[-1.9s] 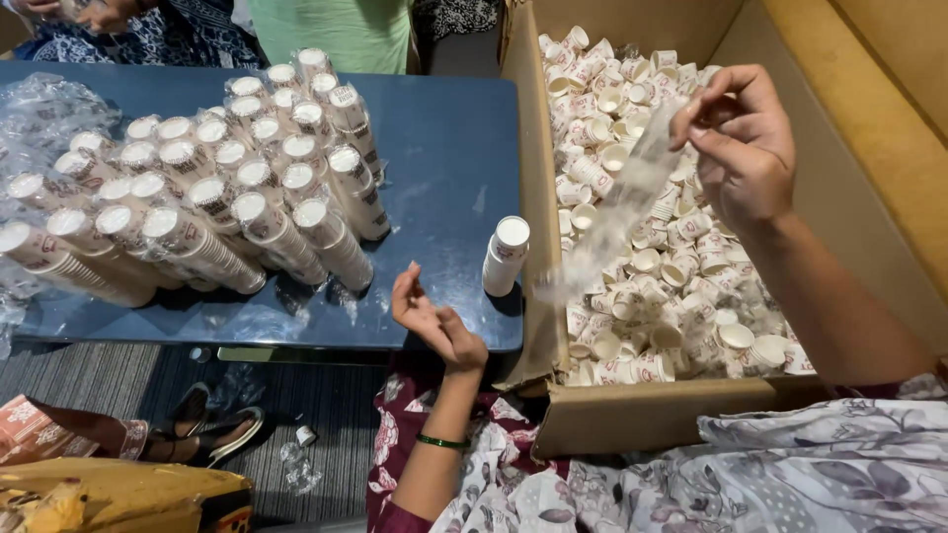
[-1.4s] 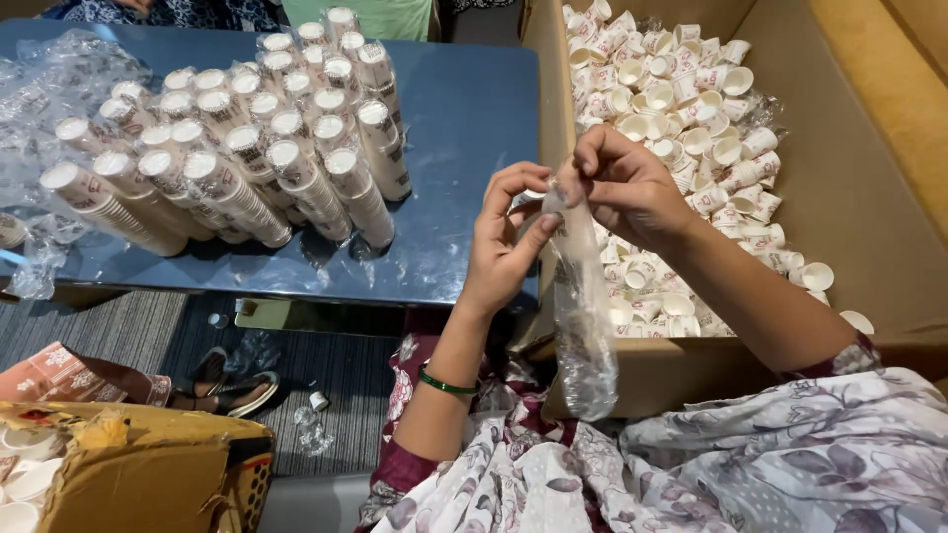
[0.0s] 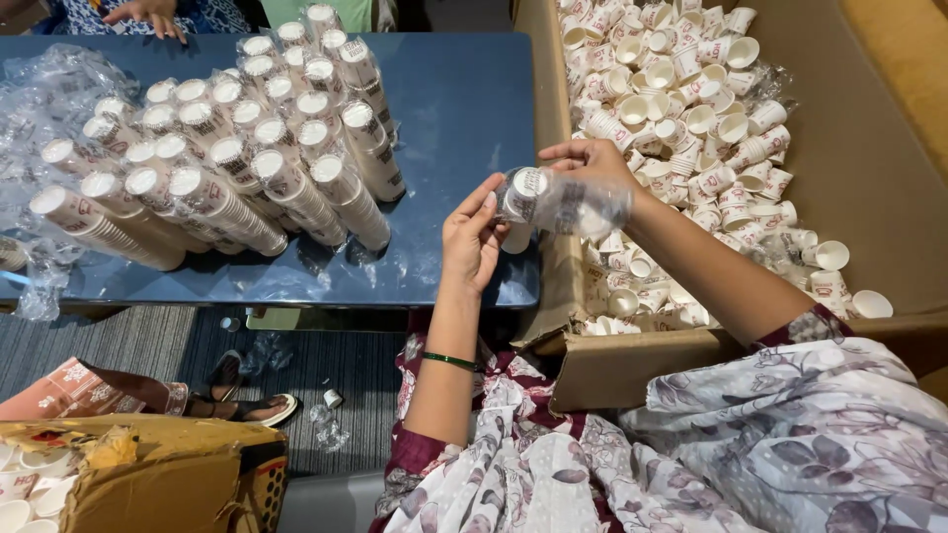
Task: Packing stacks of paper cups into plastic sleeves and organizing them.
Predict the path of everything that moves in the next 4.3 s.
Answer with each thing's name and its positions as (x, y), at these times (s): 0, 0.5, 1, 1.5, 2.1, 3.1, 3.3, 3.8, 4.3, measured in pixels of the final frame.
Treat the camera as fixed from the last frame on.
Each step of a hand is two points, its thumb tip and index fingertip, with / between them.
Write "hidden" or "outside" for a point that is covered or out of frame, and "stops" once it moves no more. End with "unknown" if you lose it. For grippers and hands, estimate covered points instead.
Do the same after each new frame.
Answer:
stack of white paper cups: (520, 210) (490, 217) (490, 267) (577, 276) (554, 278) (531, 308) (516, 304) (521, 304) (522, 286)
clear plastic sleeve: (566, 203) (486, 213) (491, 267) (573, 272) (553, 271) (532, 308) (519, 305) (522, 305) (523, 287)
left hand: (491, 198)/(497, 178) (487, 250)/(487, 233) (500, 228)/(478, 202) (489, 217)/(483, 192) (512, 216)/(514, 196) (487, 209)/(496, 240) (466, 210)/(500, 219) (478, 221)/(480, 237) (458, 220)/(472, 232)
right hand: (557, 167)/(547, 159) (513, 206)/(520, 202) (509, 172)/(500, 183) (533, 173)/(516, 182) (551, 155)/(533, 161) (499, 197)/(509, 196) (490, 203)/(502, 197) (488, 205)/(487, 192) (494, 214)/(483, 206)

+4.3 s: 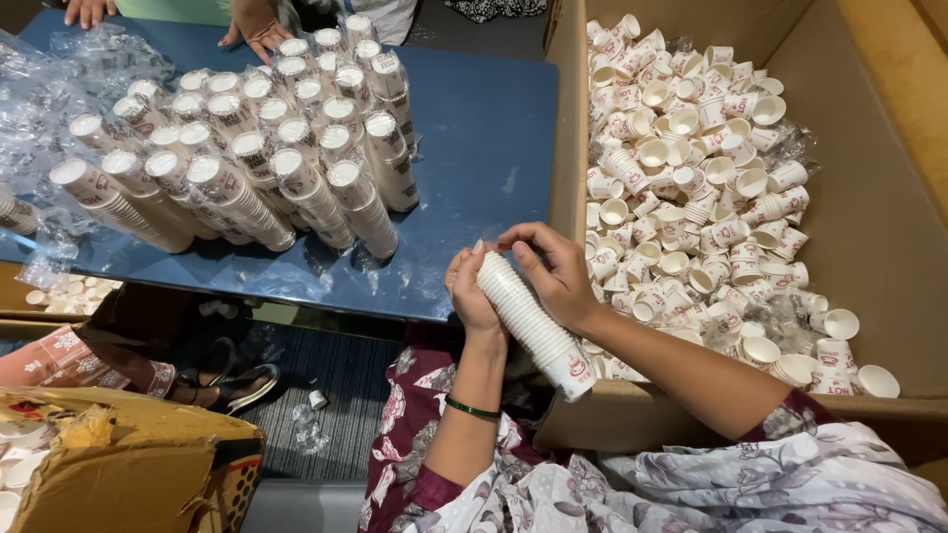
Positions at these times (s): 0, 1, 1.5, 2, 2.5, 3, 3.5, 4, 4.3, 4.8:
stack of white paper cups: (535, 324) (567, 343) (546, 320) (508, 244) (454, 234) (369, 227) (333, 188) stops
clear plastic sleeve: (535, 324) (568, 343) (546, 320) (508, 244) (454, 234) (369, 227) (333, 188) stops
left hand: (477, 249)/(490, 262) (534, 240)/(537, 259) (474, 235)/(504, 259) (454, 250)/(483, 245) (502, 251)/(465, 230) (398, 243)/(349, 246) (364, 206)/(313, 214) (405, 227)/(351, 237) (561, 260)/(567, 242) (628, 286)/(649, 242)
right hand: (516, 249)/(506, 239) (553, 216)/(536, 213) (547, 216)/(535, 184) (503, 282)/(493, 246) (501, 265)/(491, 224) (497, 262)/(493, 220) (497, 260)/(493, 223) (515, 233)/(508, 202) (608, 192)/(605, 177) (600, 256)/(606, 230)

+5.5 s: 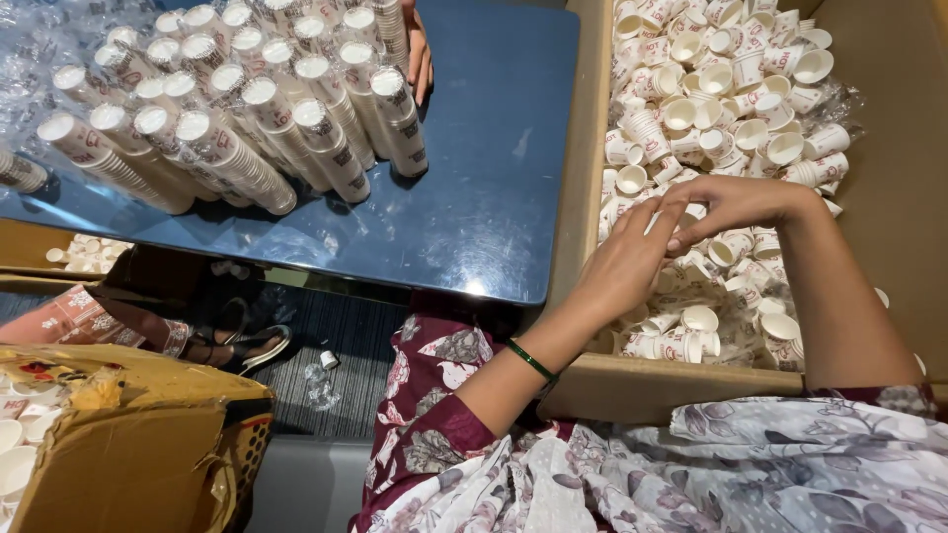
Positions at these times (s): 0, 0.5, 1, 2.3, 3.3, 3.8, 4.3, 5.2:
left hand: (654, 260)/(677, 201) (657, 222)/(630, 193) (676, 225)/(626, 172) (666, 226)/(642, 187) (662, 225)/(638, 184) (663, 223)/(638, 183) (663, 220)/(638, 179) (675, 229)/(650, 188)
right hand: (678, 245)/(660, 231) (666, 210)/(643, 195) (688, 203)/(656, 164) (708, 134)/(678, 134) (637, 223)/(629, 198) (714, 146)/(668, 150) (654, 183)/(647, 163) (720, 169)/(717, 148)

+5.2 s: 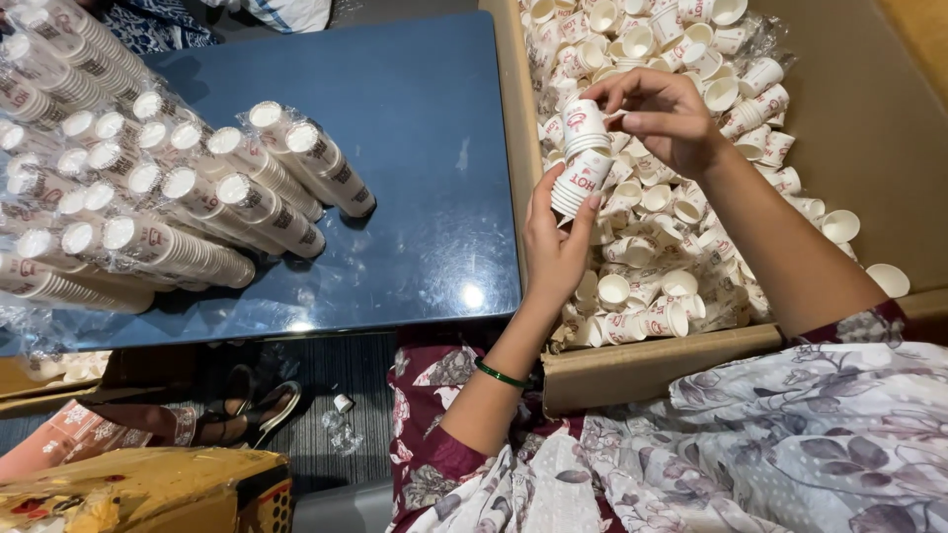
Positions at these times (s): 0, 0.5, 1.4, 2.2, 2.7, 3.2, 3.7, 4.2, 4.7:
stack of white paper cups: (579, 184) (621, 198) (611, 190) (648, 213) (613, 171) (617, 196) (625, 191) (613, 181) (611, 177)
left hand: (599, 200)/(567, 166) (622, 210)/(576, 166) (620, 204)/(597, 172) (649, 227)/(630, 174) (619, 197)/(588, 150) (629, 194)/(611, 155) (632, 189)/(613, 150) (621, 175)/(603, 139) (617, 174)/(601, 140)
right hand: (624, 132)/(617, 112) (666, 107)/(621, 125) (608, 214)/(592, 196) (654, 143)/(635, 111) (635, 148)/(612, 109) (705, 76)/(706, 51) (680, 157)/(690, 137) (709, 151)/(664, 137) (617, 164)/(613, 163)

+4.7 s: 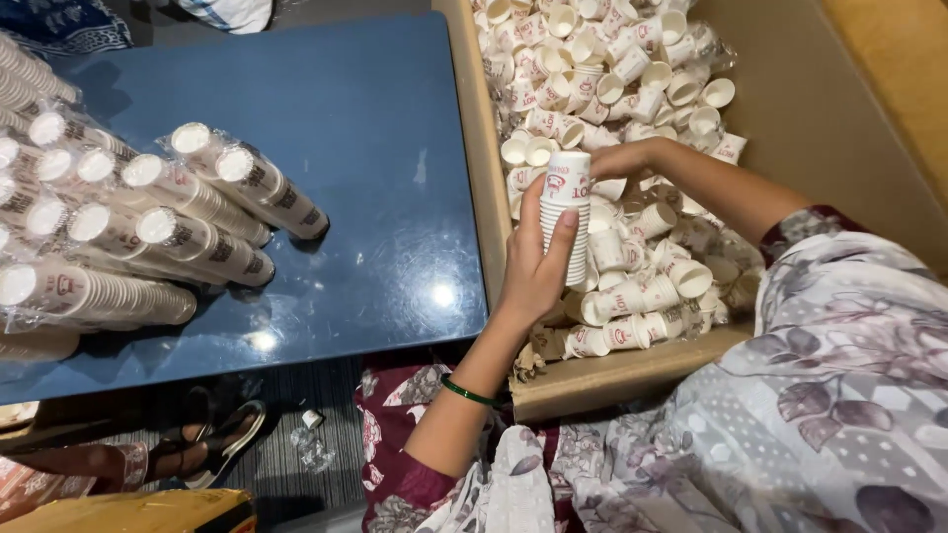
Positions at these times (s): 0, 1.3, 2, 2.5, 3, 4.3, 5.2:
stack of white paper cups: (566, 215) (575, 223) (580, 225) (588, 229) (592, 209) (610, 204) (440, 194)
left hand: (571, 214)/(555, 176) (574, 225)/(558, 173) (576, 228)/(561, 177) (583, 230)/(573, 183) (589, 237)/(553, 168) (597, 242)/(581, 176) (477, 227)/(427, 189)
right hand: (577, 184)/(574, 180) (635, 147)/(607, 149) (576, 236)/(573, 215) (654, 132)/(684, 66) (630, 170)/(613, 137) (661, 162)/(679, 163) (599, 221)/(570, 208)

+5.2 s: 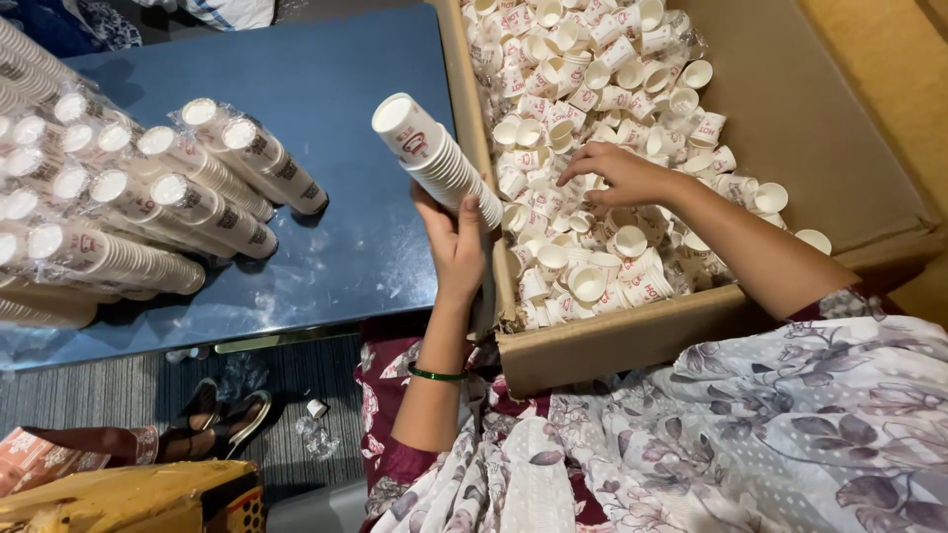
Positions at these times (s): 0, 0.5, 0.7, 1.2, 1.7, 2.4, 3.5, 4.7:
stack of white paper cups: (436, 160) (406, 209) (417, 201) (394, 195) (394, 195) (394, 195) (394, 195) (431, 258)
clear plastic sleeve: hidden (577, 151) (551, 170) (580, 232) (533, 263) (457, 208) (401, 117) (475, 248)
left hand: (472, 196)/(425, 161) (436, 225)/(389, 206) (444, 221)/(397, 200) (468, 229)/(443, 168) (449, 209)/(442, 215) (414, 191)/(417, 199) (422, 201)/(400, 163) (455, 228)/(421, 180)
right hand: (593, 199)/(564, 186) (588, 142)/(591, 134) (589, 132)/(592, 126) (538, 136)/(525, 145) (500, 154)/(502, 126) (479, 149)/(469, 140) (456, 153)/(445, 144) (474, 158)/(461, 159)

